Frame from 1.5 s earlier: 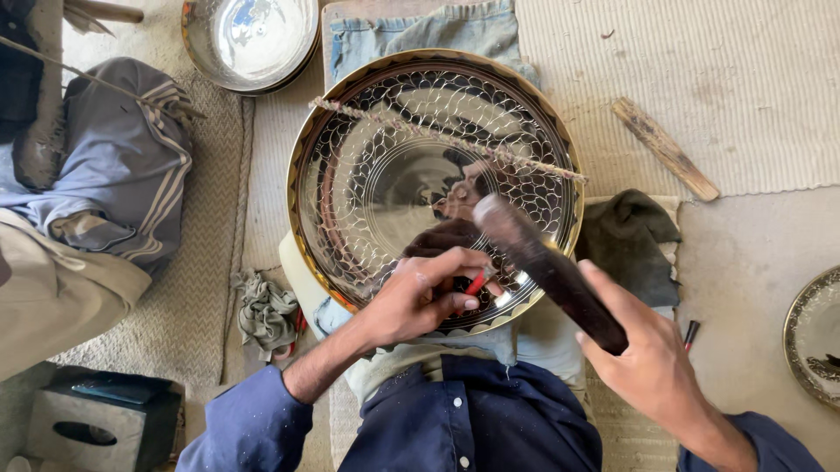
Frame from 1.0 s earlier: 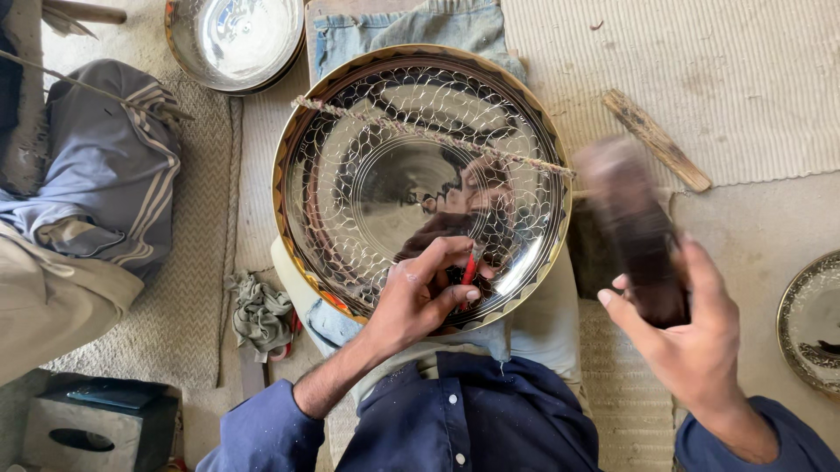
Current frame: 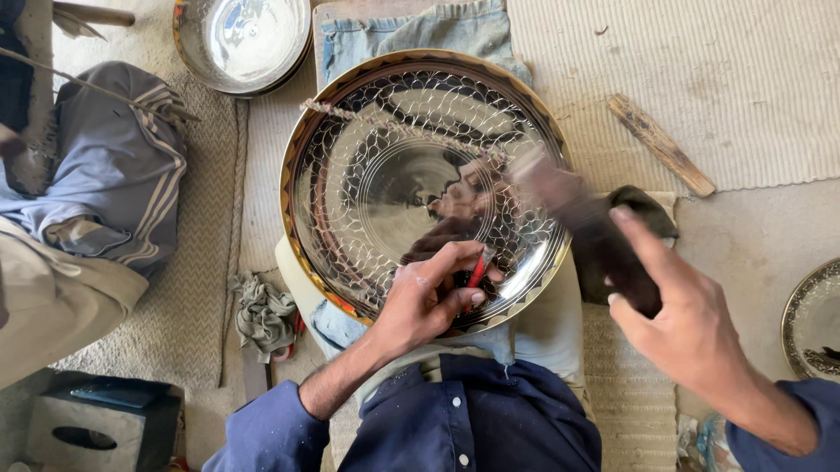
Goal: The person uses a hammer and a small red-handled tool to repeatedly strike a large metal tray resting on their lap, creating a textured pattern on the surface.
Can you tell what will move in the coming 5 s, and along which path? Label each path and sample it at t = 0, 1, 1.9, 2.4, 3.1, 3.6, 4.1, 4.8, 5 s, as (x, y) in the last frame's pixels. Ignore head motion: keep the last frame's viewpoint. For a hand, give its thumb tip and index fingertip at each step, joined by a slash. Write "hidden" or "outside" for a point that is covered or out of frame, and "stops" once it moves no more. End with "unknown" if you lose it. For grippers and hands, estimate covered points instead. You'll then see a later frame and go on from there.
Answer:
dark wooden mallet stick: (591, 236) (575, 260) (593, 228) (573, 238) (547, 219) (547, 206) (571, 229) (570, 232) (577, 231)
small red-handled metal punch: (478, 270) (443, 252) (448, 259) stops
left hand: (477, 295)/(482, 250) (453, 270)/(446, 232) (459, 276)/(447, 236) stops
right hand: (615, 298)/(617, 214) (596, 309)/(619, 245) (590, 290)/(639, 217) (587, 265)/(545, 203) (584, 254)/(548, 180) (604, 250)/(537, 187) (591, 242)/(547, 176) (595, 249)/(538, 190) (589, 237)/(539, 183)

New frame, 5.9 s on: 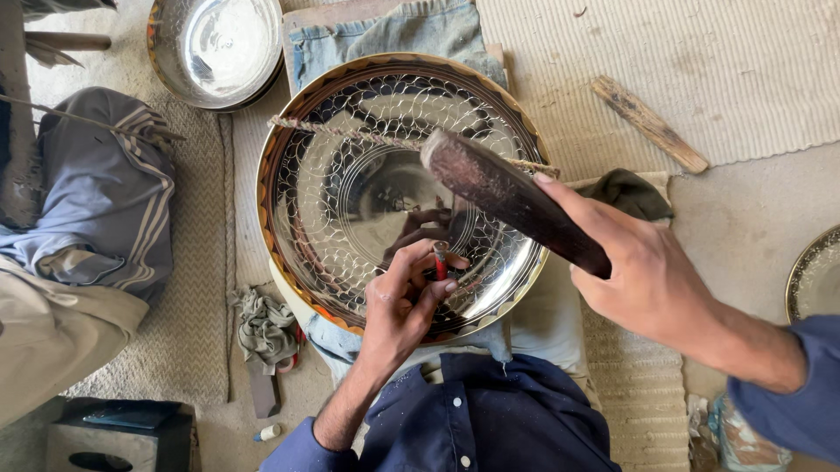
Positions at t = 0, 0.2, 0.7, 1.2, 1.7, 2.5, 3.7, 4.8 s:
dark wooden mallet stick: (532, 210) (528, 216) (564, 249) (546, 239) (533, 220) (548, 238) (572, 276) (559, 260)
left hand: (447, 283)/(438, 247) (446, 282)/(437, 245) (451, 284)/(442, 254) (449, 285)/(441, 243) (450, 285)/(444, 247) (449, 287)/(446, 250) (454, 292)/(461, 253) (459, 289)/(470, 254)
right hand: (572, 255)/(525, 196) (578, 258)/(528, 203) (576, 256)/(540, 207) (586, 254)/(531, 199) (588, 258)/(547, 199) (618, 277)/(551, 215) (603, 300)/(597, 245) (573, 270)/(555, 212)

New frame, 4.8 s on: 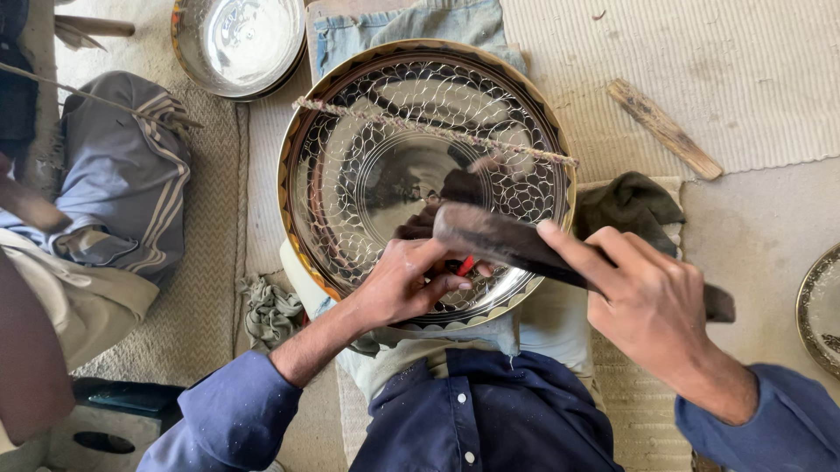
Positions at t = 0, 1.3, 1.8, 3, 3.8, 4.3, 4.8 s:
dark wooden mallet stick: (571, 260) (570, 260) (576, 242) (736, 326) (602, 233) (604, 230) (560, 265)
right hand: (585, 270)/(569, 210) (591, 273)/(563, 214) (608, 294)/(584, 225) (627, 333)/(735, 316) (581, 299)/(607, 228) (579, 293)/(585, 233) (591, 289)/(589, 227)

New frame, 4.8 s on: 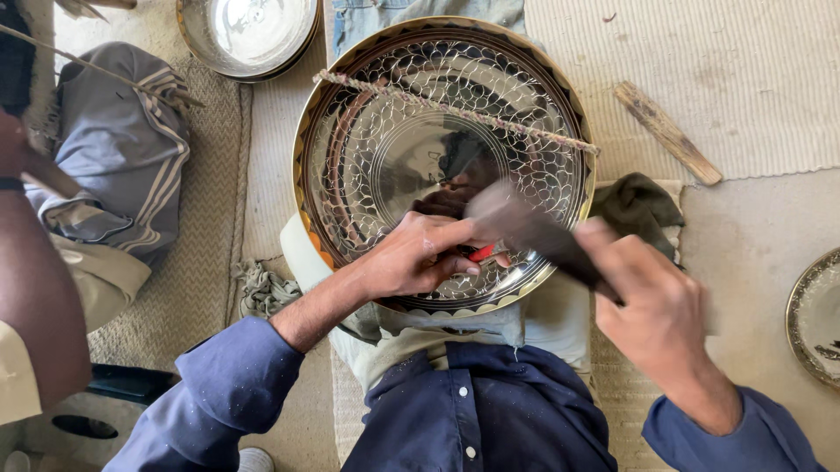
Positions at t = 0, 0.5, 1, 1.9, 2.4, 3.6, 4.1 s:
dark wooden mallet stick: (571, 253) (589, 239) (586, 270) (586, 244) (600, 216) (595, 252) (574, 241)
left hand: (474, 272)/(496, 244) (471, 268)/(497, 233) (471, 271)/(486, 248) (478, 265)/(494, 227) (479, 263)/(497, 221) (474, 260)/(495, 231) (480, 265)/(494, 224)
right hand: (599, 278)/(604, 214) (611, 283)/(615, 216) (628, 297)/(617, 231) (606, 287)/(621, 224) (606, 286)/(608, 215) (614, 270)/(613, 201) (608, 280)/(612, 211)

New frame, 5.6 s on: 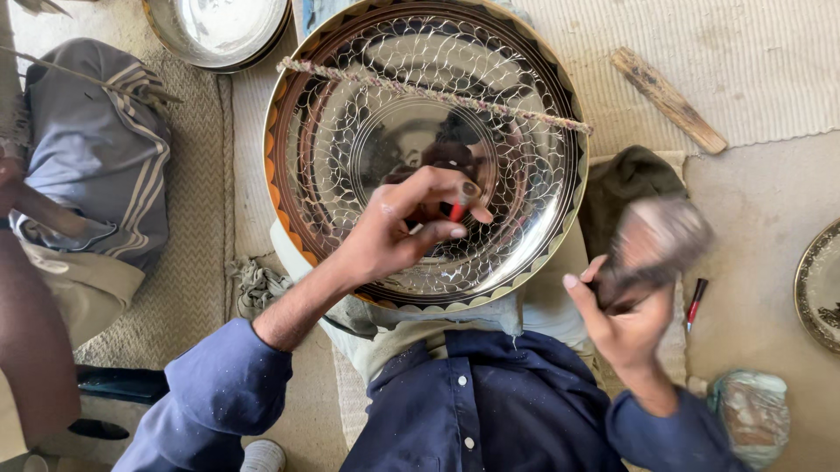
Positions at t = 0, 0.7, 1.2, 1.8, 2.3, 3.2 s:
dark wooden mallet stick: (646, 256) (742, 319) (586, 217) (644, 180) (595, 195) (588, 200)
small red-handled metal punch: (461, 205) (478, 229) stops
left hand: (462, 232)/(470, 191) (475, 258)/(492, 212) (475, 252)/(490, 208) (476, 254)/(491, 209) (473, 250)/(494, 208) (464, 245)/(492, 210)
right hand: (571, 280)/(610, 252) (653, 300)/(716, 292) (599, 266)/(601, 209) (602, 256)/(636, 187) (612, 260)/(603, 197) (610, 258)/(597, 192)

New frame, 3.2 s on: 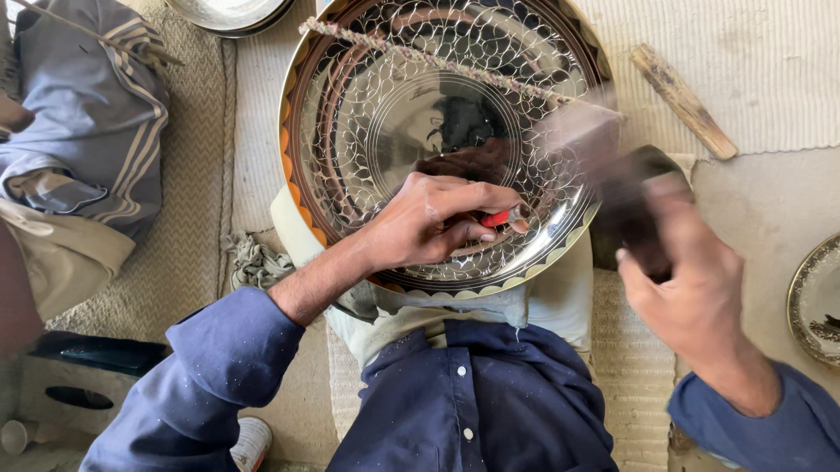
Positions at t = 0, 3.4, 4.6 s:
dark wooden mallet stick: (617, 194) (622, 353) (822, 231)
small red-handled metal punch: (500, 218) (483, 155) (498, 210)
left hand: (480, 234)/(514, 198) (493, 184)/(504, 129) (496, 238)/(512, 193)
right hand: (627, 256)/(624, 187) outside/(395, 464) (691, 300)/(726, 257)

